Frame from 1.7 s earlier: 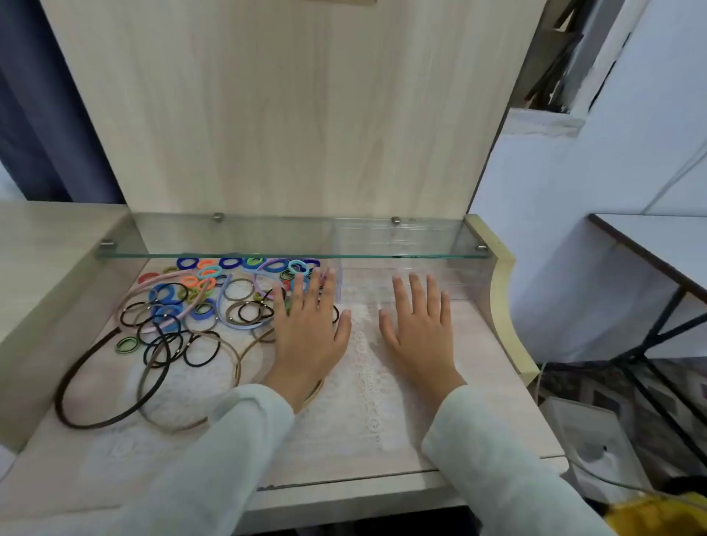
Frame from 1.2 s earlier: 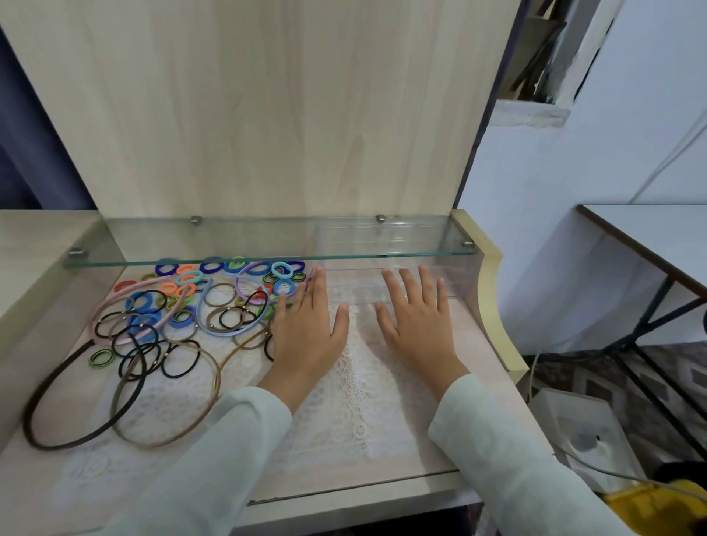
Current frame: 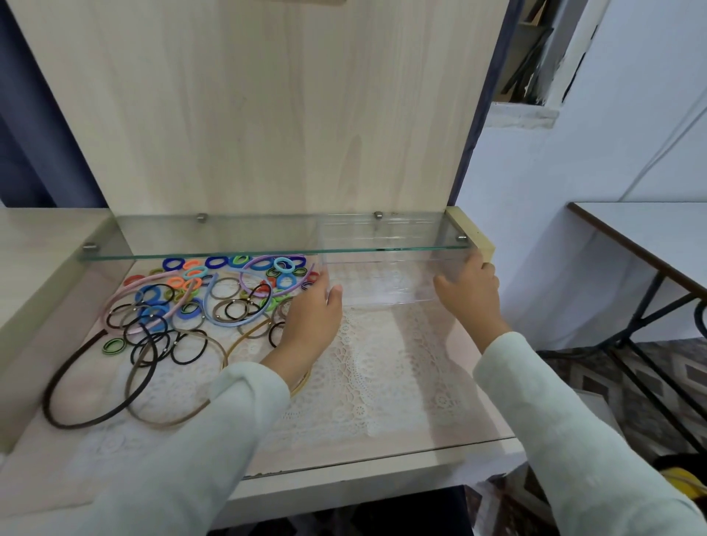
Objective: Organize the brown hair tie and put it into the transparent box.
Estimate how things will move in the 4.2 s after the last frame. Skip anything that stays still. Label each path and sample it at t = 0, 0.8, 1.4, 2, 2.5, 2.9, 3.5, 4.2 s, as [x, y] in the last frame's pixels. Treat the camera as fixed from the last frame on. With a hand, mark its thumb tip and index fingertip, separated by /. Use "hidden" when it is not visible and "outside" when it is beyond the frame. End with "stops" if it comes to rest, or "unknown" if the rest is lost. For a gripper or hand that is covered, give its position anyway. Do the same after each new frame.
transparent plastic box drawer: [389, 281] [396, 318] [396, 330] [394, 324] stops
left hand: [334, 283]/[322, 264] [340, 333]/[328, 305] [343, 339]/[327, 314] [364, 343]/[351, 308] [359, 340]/[352, 309] [345, 345]/[342, 306] [232, 382]/[231, 343] [200, 406]/[197, 410]
right hand: [446, 279]/[468, 264] [459, 317]/[481, 295] [460, 326]/[482, 311] [428, 322]/[443, 296] [427, 317]/[438, 291] [413, 318]/[422, 296] [272, 371]/[267, 349] [247, 408]/[253, 399]

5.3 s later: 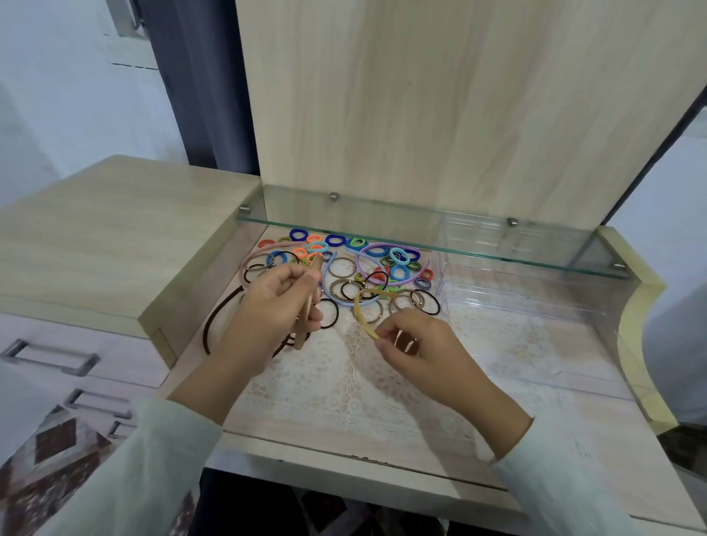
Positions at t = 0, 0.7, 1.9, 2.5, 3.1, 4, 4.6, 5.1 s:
tan brown headband: [306, 304] [310, 306] [317, 307] [306, 298] [259, 282] [208, 305] [217, 317] [236, 319]
golden brown headband: [368, 315] [394, 285] [332, 305] [319, 288] [273, 275] [220, 298] [231, 309] [250, 313]
dark brown headband: [237, 323] [237, 323] [237, 323] [237, 323] [237, 323] [238, 330] [291, 321] [284, 326]
left hand: [314, 272]/[323, 280] [318, 262]/[327, 274] [322, 258]/[338, 273] [307, 245]/[335, 251] [253, 221]/[284, 231] [186, 246]/[225, 256] [203, 263]/[238, 270] [227, 268]/[256, 272]
right hand: [377, 341]/[377, 341] [397, 266]/[389, 269] [325, 263]/[322, 267] [355, 258]/[343, 268] [320, 281]/[320, 280] [276, 293]/[294, 285] [324, 286]/[333, 285] [280, 362]/[292, 345]

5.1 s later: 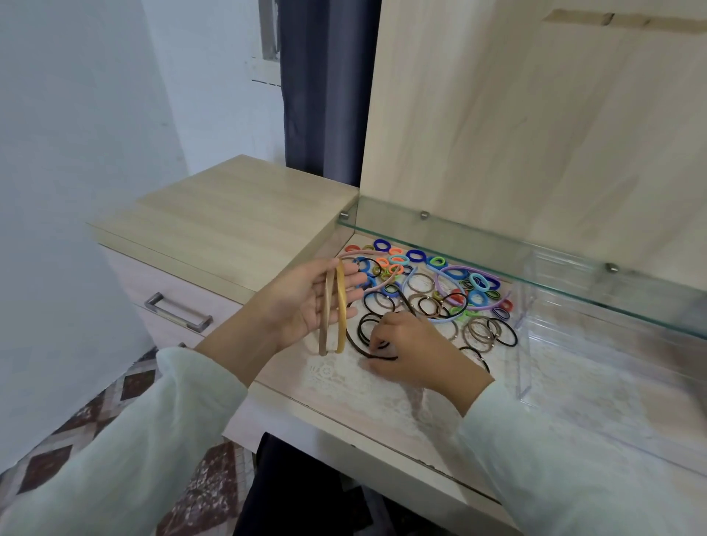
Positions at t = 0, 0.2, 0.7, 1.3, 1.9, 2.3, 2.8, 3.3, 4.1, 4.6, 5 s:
tan brown headband: [326, 311] [327, 312] [344, 313] [365, 312] [370, 312] [380, 308] [393, 304] [398, 309] [414, 307] [464, 321] [535, 334]
golden brown headband: [341, 307] [342, 309] [358, 309] [384, 308] [389, 309] [395, 308] [399, 302] [406, 308] [423, 306] [468, 320] [536, 335]
dark brown headband: [378, 324] [380, 323] [402, 273] [421, 307] [407, 310] [412, 308] [415, 299] [425, 302] [447, 299] [489, 315] [562, 331]
left hand: [337, 263]/[360, 271] [338, 266]/[360, 272] [356, 266]/[378, 271] [376, 269]/[396, 271] [381, 270]/[399, 277] [384, 264]/[405, 277] [373, 247]/[418, 272] [380, 260]/[408, 275] [410, 286]/[415, 277] [427, 282]/[442, 289] [499, 290]/[511, 287]
right hand: [361, 357]/[371, 344] [374, 352]/[374, 345] [409, 279]/[408, 279] [410, 263]/[407, 269] [396, 269]/[391, 277] [401, 266]/[390, 280] [395, 286]/[393, 278] [403, 281]/[398, 278] [419, 273]/[408, 271] [505, 299]/[494, 296] [576, 324]/[572, 319]

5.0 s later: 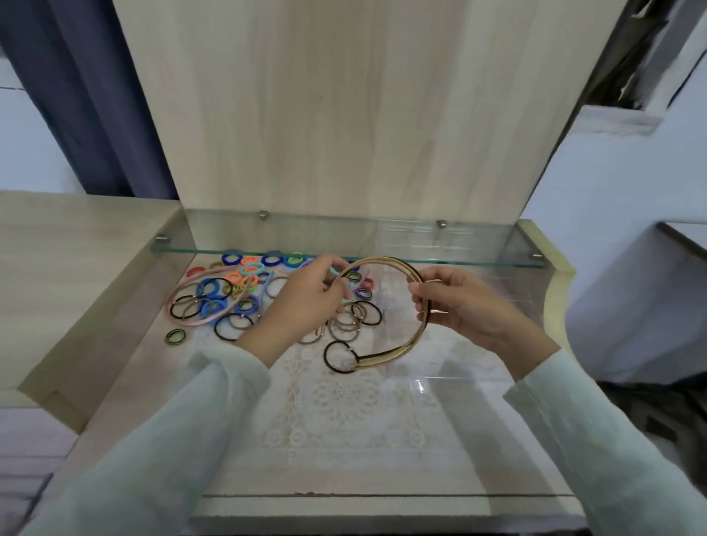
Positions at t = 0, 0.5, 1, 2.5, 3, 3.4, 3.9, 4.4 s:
tan brown headband: [381, 312] [431, 305] [448, 321] [444, 338] stops
golden brown headband: [382, 312] [432, 306] [450, 321] [445, 339] stops
dark brown headband: [384, 311] [433, 305] [451, 321] [446, 339] stops
left hand: [342, 277]/[351, 271] [399, 269]/[402, 265] [421, 290]/[424, 286] [414, 323]/[421, 301] [408, 325]/[425, 308] [421, 328]/[433, 298] [438, 354]/[442, 314] [424, 356]/[442, 329]
right hand: [409, 291]/[406, 287] [463, 294]/[462, 287] [474, 307]/[477, 307] [479, 326]/[474, 316] [476, 331]/[475, 323] [477, 322]/[476, 315] stops

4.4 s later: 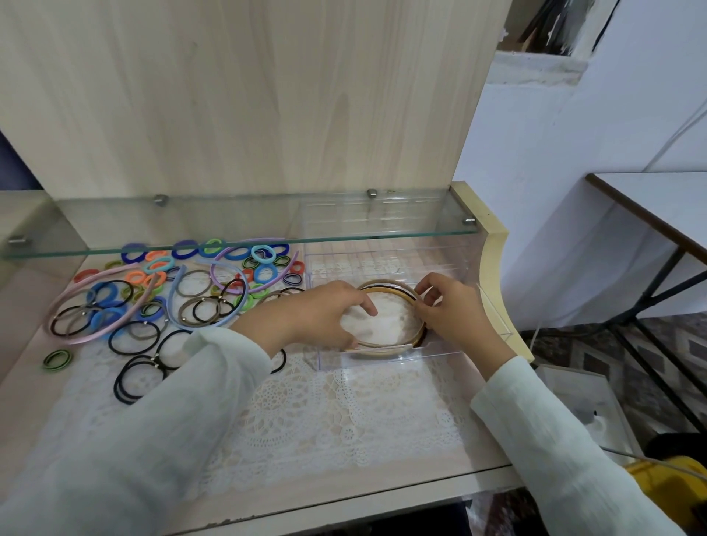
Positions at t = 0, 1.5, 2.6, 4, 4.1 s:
tan brown headband: [384, 317] [380, 318] [391, 320] [410, 316] [412, 315]
golden brown headband: [386, 319] [381, 319] [392, 321] [411, 317] [413, 316]
dark brown headband: [387, 318] [383, 317] [392, 319] [410, 313] [412, 314]
left hand: [359, 342]/[378, 310] [340, 305]/[368, 287] [346, 309]/[361, 293] [392, 335]/[374, 306] [393, 335]/[378, 300]
right hand: [418, 300]/[416, 295] [415, 296]/[410, 289] [428, 299]/[418, 290] [419, 303]/[412, 301] [432, 304]/[427, 307]

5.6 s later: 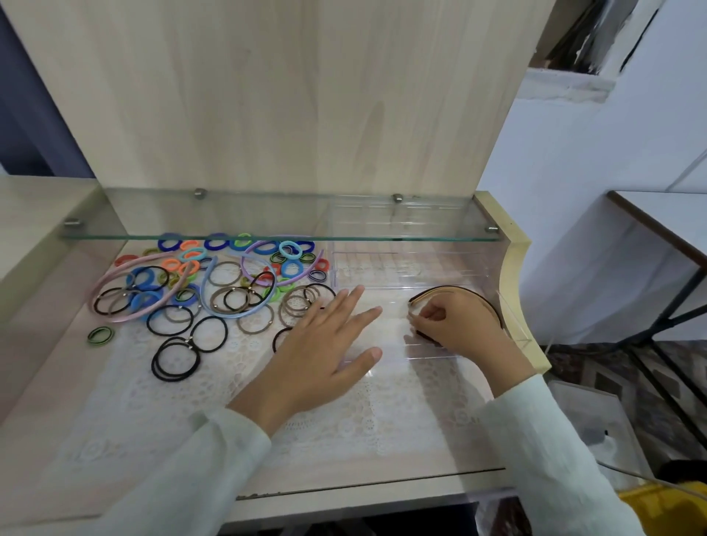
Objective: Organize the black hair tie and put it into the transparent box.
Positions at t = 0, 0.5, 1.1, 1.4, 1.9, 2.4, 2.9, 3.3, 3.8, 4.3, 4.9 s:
black hair tie with gold bead: [289, 344] [289, 344] [289, 344] [289, 344] [289, 344] [266, 357] [264, 342] [261, 316] [244, 340] [236, 357] [235, 356]
black hair tie with gold bead: [176, 358] [176, 358] [176, 358] [176, 358] [180, 352] [186, 342] [194, 332] [228, 349] [234, 359] stops
left hand: [376, 348]/[380, 304] [287, 330]/[292, 312] [168, 340]/[178, 328] [171, 349]/[179, 339] [169, 341]/[171, 342] [166, 336]/[166, 339] [166, 323]/[165, 325] [211, 350]/[209, 353] [208, 372]/[219, 358] [169, 344]/[158, 339] [162, 347]/[159, 339]
right hand: [412, 315]/[423, 327] [325, 320]/[317, 314] [287, 339]/[283, 319] [283, 350]/[283, 339] [269, 350]/[256, 325] [275, 342]/[272, 344] [272, 324]/[269, 325] [276, 322]/[268, 312] [259, 345]/[253, 337] [247, 365]/[242, 359] [242, 370]/[240, 365]

